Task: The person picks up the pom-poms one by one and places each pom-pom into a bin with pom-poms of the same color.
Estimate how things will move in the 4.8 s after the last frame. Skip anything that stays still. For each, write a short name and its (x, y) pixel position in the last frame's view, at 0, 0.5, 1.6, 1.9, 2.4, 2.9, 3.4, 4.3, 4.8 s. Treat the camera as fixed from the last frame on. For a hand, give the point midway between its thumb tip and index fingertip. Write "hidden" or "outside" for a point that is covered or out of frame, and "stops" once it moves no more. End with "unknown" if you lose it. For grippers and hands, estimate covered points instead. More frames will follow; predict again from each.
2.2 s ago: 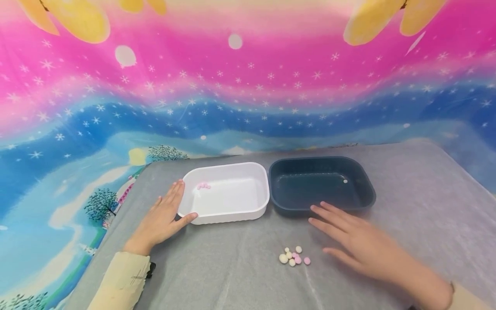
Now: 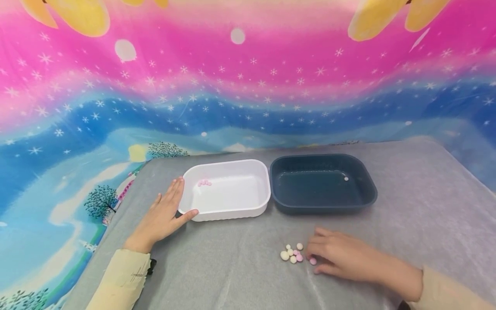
pink pom-pom: (313, 261) (317, 262) (313, 261) (309, 257) (299, 248) (288, 244) (278, 241) (261, 230) (252, 220)
right hand: (315, 270) (319, 270) (315, 268) (310, 264) (302, 255) (291, 249) (281, 247) (264, 236) (253, 226)

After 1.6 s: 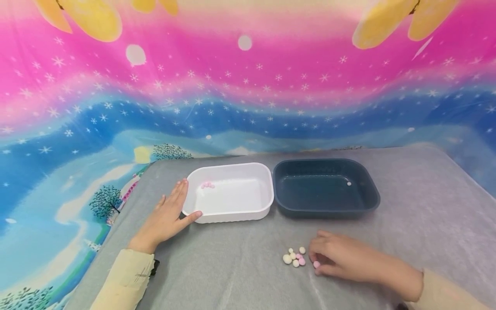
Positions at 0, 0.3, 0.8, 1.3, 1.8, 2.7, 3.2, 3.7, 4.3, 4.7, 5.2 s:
pink pom-pom: (316, 264) (312, 260) (302, 251) (291, 246) (281, 243) (264, 232) (256, 222) (251, 211) (247, 202) (246, 197) (242, 192)
right hand: (318, 272) (313, 267) (305, 258) (294, 252) (284, 249) (267, 238) (257, 228) (254, 216) (250, 207) (247, 202) (243, 196)

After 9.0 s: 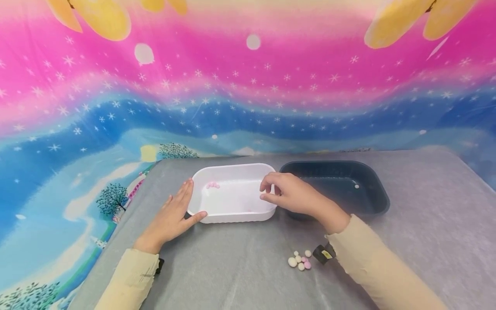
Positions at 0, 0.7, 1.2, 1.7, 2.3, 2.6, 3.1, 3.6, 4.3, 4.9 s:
right hand: (263, 197) (268, 209) (275, 216) (282, 224) (293, 236) (298, 242) (305, 254) (308, 262) (311, 271) (314, 275)

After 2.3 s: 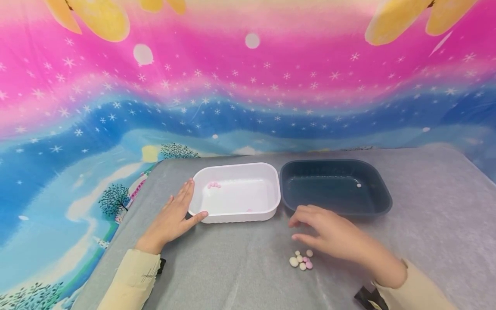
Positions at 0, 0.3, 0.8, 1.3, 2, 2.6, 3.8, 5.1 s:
right hand: (294, 236) (299, 242) (306, 254) (309, 262) (312, 271) (316, 275) (316, 275) (308, 268)

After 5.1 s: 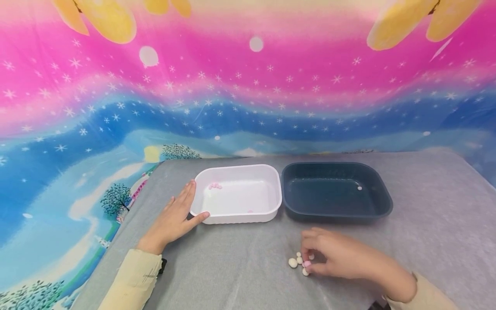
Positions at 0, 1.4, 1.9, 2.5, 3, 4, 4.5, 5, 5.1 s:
pink pom-pom: (307, 263) (295, 250) (291, 246) (283, 237) (276, 226) (267, 209) (262, 203) (260, 198) (260, 197)
right hand: (309, 269) (297, 256) (293, 252) (284, 242) (278, 231) (269, 214) (265, 206) (262, 200) (262, 200)

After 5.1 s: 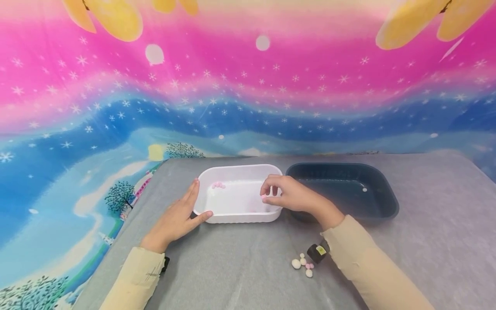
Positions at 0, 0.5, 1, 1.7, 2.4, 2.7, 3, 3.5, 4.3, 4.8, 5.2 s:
pink pom-pom: (263, 197) hidden hidden hidden (258, 211) (258, 211) (258, 211) hidden hidden hidden hidden
right hand: (265, 200) (267, 195) (272, 194) (274, 196) (279, 202) (280, 204) (281, 207) (283, 213) (289, 225) (292, 232) (297, 238)

